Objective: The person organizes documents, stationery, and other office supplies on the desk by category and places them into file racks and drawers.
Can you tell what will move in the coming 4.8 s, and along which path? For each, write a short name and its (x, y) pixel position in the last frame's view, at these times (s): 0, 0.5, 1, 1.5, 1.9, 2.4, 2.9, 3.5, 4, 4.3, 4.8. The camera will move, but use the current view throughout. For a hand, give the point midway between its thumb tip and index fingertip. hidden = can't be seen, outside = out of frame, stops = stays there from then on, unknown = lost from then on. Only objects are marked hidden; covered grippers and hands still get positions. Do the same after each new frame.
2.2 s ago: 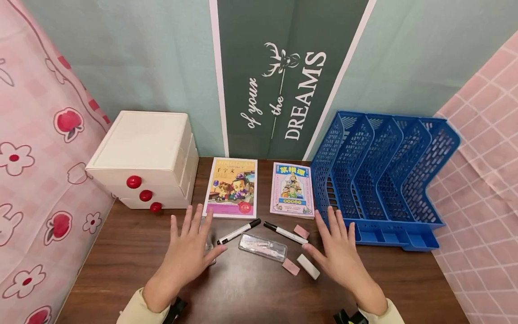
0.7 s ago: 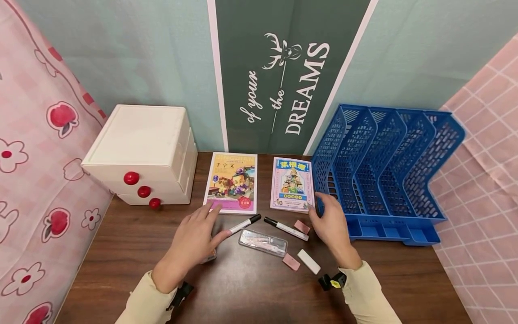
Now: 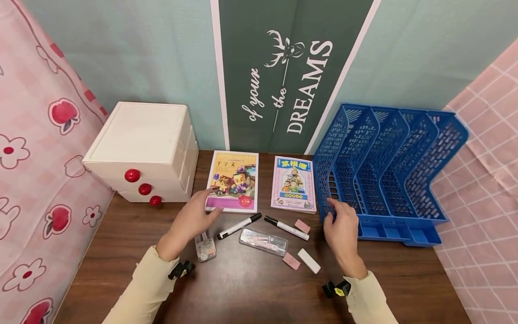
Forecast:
left hand: (219, 199) (215, 203) (213, 196) (215, 194) (215, 196) (218, 199) (220, 195) (220, 190) (223, 184) stops

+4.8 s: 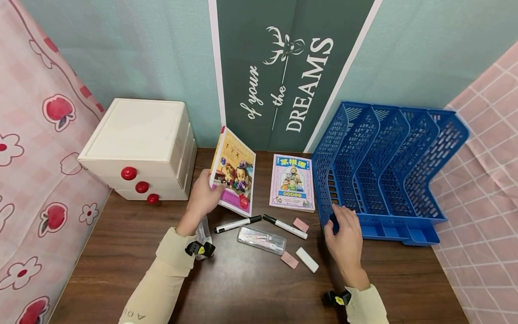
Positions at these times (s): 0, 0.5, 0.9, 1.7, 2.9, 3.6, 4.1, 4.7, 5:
yellow illustrated book: (235, 171) (234, 167) (237, 164) (249, 167) (290, 190) (294, 191) (311, 186) (377, 171) (404, 160)
left hand: (223, 179) (223, 179) (224, 181) (237, 191) (276, 222) (287, 234) (296, 239) (290, 219) (305, 215)
right hand: (339, 214) (339, 215) (339, 211) (303, 196) (303, 185) (307, 192) (321, 191) (391, 180) (417, 174)

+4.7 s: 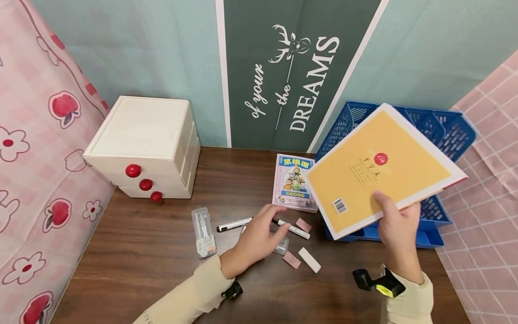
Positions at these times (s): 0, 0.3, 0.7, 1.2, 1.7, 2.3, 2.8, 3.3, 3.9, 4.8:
yellow illustrated book: (382, 171) (410, 160) (420, 157) (419, 156) (407, 152) (368, 160) (360, 166) (356, 168) (353, 173) (348, 167)
left hand: (294, 219) (308, 215) (337, 230) (343, 253) (332, 254) (328, 252) (327, 252) (328, 252) (331, 256) (334, 258)
right hand: (397, 180) (424, 175) (433, 171) (432, 167) (413, 162) (374, 166) (364, 175) (357, 181) (360, 189) (355, 179)

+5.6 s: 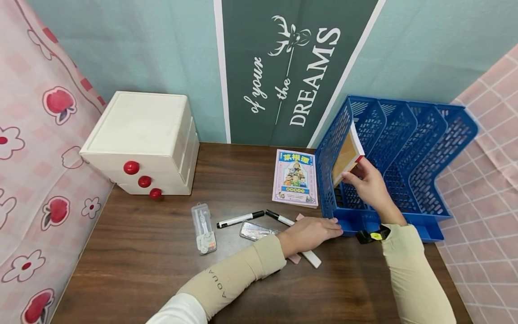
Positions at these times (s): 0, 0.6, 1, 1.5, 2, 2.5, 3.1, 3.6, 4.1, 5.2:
left hand: (330, 249) (334, 251) (344, 239) (343, 241) (330, 232) (298, 204) (270, 196) (275, 188) (281, 189) (285, 185)
right hand: (352, 163) (353, 161) (354, 163) (354, 169) (358, 172) (354, 176) (316, 185) (313, 192) stops

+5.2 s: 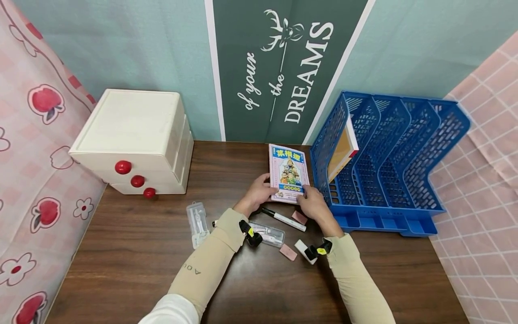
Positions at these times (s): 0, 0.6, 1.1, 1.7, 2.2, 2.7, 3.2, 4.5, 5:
pink illustrated book: (289, 173) (293, 166) (300, 166) (306, 162) (300, 172) (307, 170) (312, 169) hidden hidden
left hand: (281, 182) (289, 175) (299, 182) (308, 188) (310, 193) (308, 192) (305, 189) (331, 200) (337, 208)
right hand: (308, 190) (310, 181) (315, 169) (319, 165) (320, 166) (324, 170) (325, 173) unknown

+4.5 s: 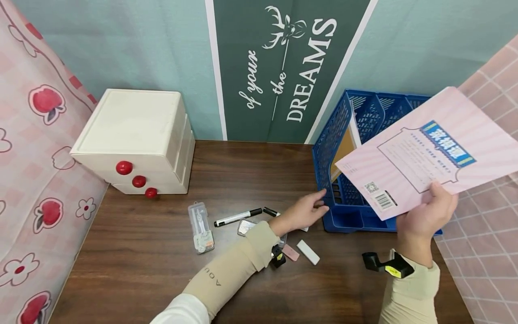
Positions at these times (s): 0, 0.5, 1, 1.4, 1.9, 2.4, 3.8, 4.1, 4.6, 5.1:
pink illustrated book: hidden hidden (429, 145) (383, 148) (362, 157) (350, 164) (345, 165) (345, 164) (344, 164) hidden
left hand: (334, 200) (340, 208) stops

